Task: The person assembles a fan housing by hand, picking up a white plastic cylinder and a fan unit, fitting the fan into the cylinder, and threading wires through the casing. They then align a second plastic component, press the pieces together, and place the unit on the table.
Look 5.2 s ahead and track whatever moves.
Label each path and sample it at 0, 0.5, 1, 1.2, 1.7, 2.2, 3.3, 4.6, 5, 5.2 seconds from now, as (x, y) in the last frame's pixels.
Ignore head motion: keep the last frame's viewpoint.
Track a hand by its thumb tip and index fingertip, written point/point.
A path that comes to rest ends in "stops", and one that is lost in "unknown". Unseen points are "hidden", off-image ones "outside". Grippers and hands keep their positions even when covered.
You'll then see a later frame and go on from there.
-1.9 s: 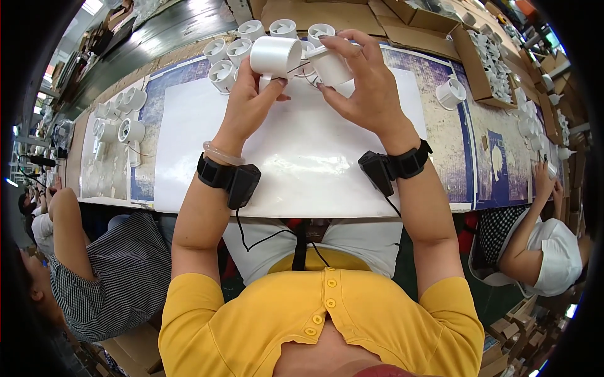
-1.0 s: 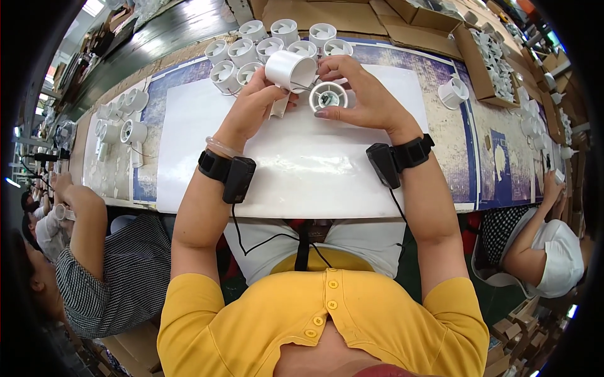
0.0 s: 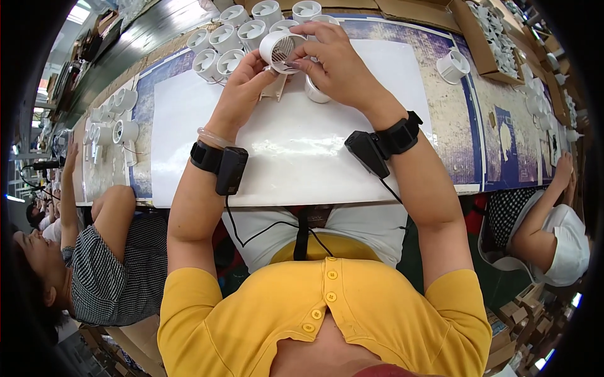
white plastic cylinder housing with handle: (282, 52) (286, 61) (284, 60) (285, 59) (284, 62) (288, 63) (289, 62) (293, 64) (295, 61) (296, 60)
white round fan unit with wires: (318, 90) (321, 99) (320, 104) stops
left hand: (275, 69)/(276, 52) (281, 75)/(277, 46) (284, 76)/(278, 44) (281, 77)/(278, 45) (278, 77)/(277, 45) (279, 80)/(281, 47) (280, 77)/(282, 47) (278, 86)/(285, 44) (280, 76)/(285, 46) (286, 75)/(288, 46)
right hand: (297, 63)/(296, 58) (297, 73)/(295, 69) (292, 74)/(290, 66) (289, 76)/(287, 69) (289, 74)/(286, 66) (293, 74)/(290, 67) (294, 76)/(290, 69) (298, 78)/(294, 72) (303, 79)/(299, 74) (306, 77)/(300, 71)

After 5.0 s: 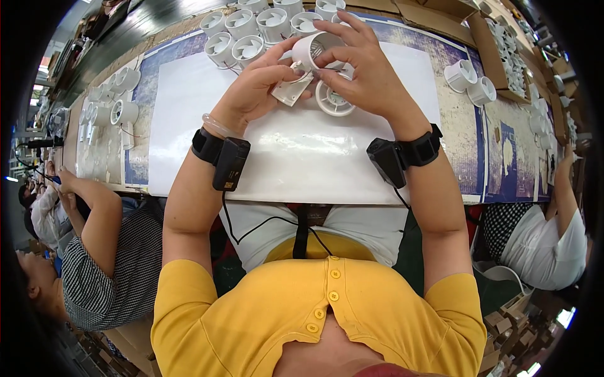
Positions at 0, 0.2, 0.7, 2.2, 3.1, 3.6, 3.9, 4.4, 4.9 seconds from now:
white plastic cylinder housing with handle: (315, 55) (316, 54) (313, 53) (307, 41) (324, 81) (327, 78) (328, 77) (328, 79) (326, 87)
white round fan unit with wires: (335, 97) (335, 97) (335, 97) (354, 54) (338, 64) (341, 61) (343, 60) (337, 65) (329, 76)
left hand: (299, 68)/(304, 39) (305, 68)/(307, 38) (300, 66)/(302, 37) (302, 60)/(288, 23) (318, 87)/(308, 67) (320, 85)/(311, 77) (317, 82)/(309, 77) (306, 90)/(309, 85) (304, 115)/(305, 112)
right hand: (322, 74)/(318, 69) (325, 72)/(319, 66) (319, 74)/(315, 64) (355, 68)/(346, 28) (351, 78)/(329, 43) (347, 73)/(329, 40) (341, 72)/(325, 41) (338, 77)/(317, 49) (337, 94)/(307, 70)

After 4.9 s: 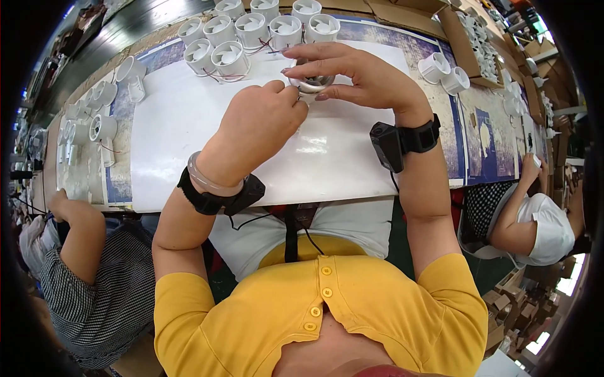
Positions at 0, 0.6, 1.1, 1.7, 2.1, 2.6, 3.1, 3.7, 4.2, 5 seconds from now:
white plastic cylinder housing with handle: (307, 88) (300, 94) (294, 95) (292, 100) (294, 102) (311, 87) (301, 84) (288, 82) (271, 70) (279, 74)
white round fan unit with wires: (312, 75) (308, 79) (300, 83) (299, 88) (300, 88) (322, 62) (305, 58) (287, 49) (270, 43) (287, 43)
left hand: (287, 116)/(288, 114) (282, 126)/(286, 123) (280, 138)/(287, 131) (277, 137)/(286, 129) (276, 135)/(285, 128) (253, 47)/(266, 31) (281, 52)/(309, 62) (259, 40)/(291, 47) (258, 42)/(264, 27) (305, 98)/(282, 28)
right hand: (319, 94)/(289, 71) (313, 92)/(284, 64) (309, 93)/(276, 73) (305, 104)/(273, 80) (305, 110)/(274, 81) (331, 92)/(297, 45) (301, 50)/(276, 46) (295, 44)/(279, 39) (296, 72)/(303, 70) (308, 57)/(307, 65)

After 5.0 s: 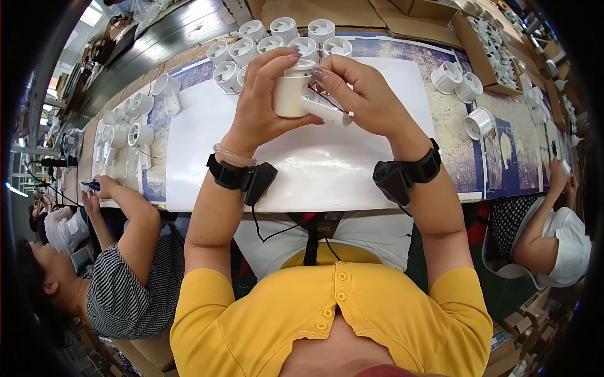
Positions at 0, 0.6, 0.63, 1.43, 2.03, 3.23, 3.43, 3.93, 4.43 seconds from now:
white plastic cylinder housing with handle: (293, 94) (300, 95) (300, 95) (317, 100) (317, 103) (313, 98) (314, 91) (316, 96) (316, 97)
white round fan unit with wires: (299, 66) (311, 71) (312, 71) hidden hidden hidden hidden hidden hidden
left hand: (320, 115)/(292, 53) (312, 110)/(303, 68) (314, 112)/(305, 68) (343, 122)/(292, 56) (344, 128)/(304, 61) (331, 106)/(303, 68) (334, 109)/(306, 70) stops
right hand: (318, 79)/(319, 85) (327, 87)/(326, 91) (328, 86)/(326, 90) (310, 73)/(297, 73) (310, 82)/(301, 83) (309, 91)/(304, 87) (317, 76)/(313, 73) (318, 73)/(312, 68) (311, 94)/(304, 84)

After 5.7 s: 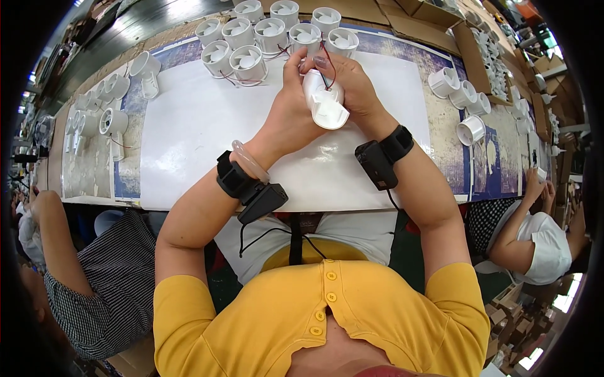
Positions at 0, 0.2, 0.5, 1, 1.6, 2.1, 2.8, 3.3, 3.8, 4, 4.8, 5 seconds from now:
left hand: (346, 118)/(302, 49) (346, 120)/(304, 47) (347, 123)/(307, 48) (343, 114)/(301, 46) (346, 115)/(314, 62) (345, 116)/(320, 62) (342, 111)/(301, 53) (344, 115)/(296, 51) (341, 112)/(300, 56) (340, 112)/(302, 57) (341, 108)/(301, 53) (342, 107)/(312, 61)
right hand: (319, 60)/(301, 67) (319, 63)/(303, 66) (321, 62)/(305, 66) (319, 58)/(303, 62) (327, 52)/(316, 56) (338, 55)/(321, 52) (333, 50)/(311, 56) (312, 61)/(301, 70) (312, 61)/(301, 69) (312, 61)/(301, 68) (325, 58)/(310, 62) (333, 53)/(313, 58)

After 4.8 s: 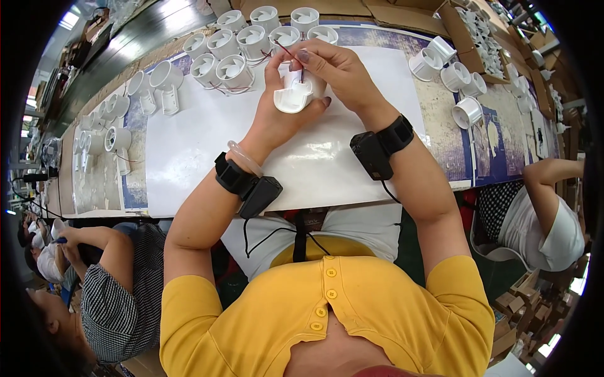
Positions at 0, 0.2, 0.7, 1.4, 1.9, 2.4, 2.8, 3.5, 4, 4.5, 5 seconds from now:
white plastic cylinder housing with handle: (301, 86) (302, 87) (278, 79) (302, 67) (295, 60) (304, 66) (313, 73) (306, 77) (294, 53) (286, 46) (294, 42)
white round fan unit with wires: hidden hidden hidden (308, 62) (311, 74) hidden hidden hidden hidden hidden hidden
left hand: (327, 104)/(282, 56) (327, 103)/(293, 62) (305, 84)/(270, 56) (305, 89)/(264, 29) (306, 93)/(276, 34) (315, 99)/(290, 43) (325, 102)/(291, 62) (324, 101)/(289, 68) (306, 75)/(273, 52) (291, 71)/(262, 48) (307, 75)/(263, 35)
right hand: (302, 57)/(289, 63) (308, 52)/(291, 60) (302, 56)/(279, 51) (306, 93)/(303, 26) (316, 96)/(307, 24) (315, 59)/(298, 32) (335, 30)/(300, 46) (316, 42)/(294, 47) (335, 29)/(303, 24) (306, 60)/(311, 15) (322, 50)/(317, 19)

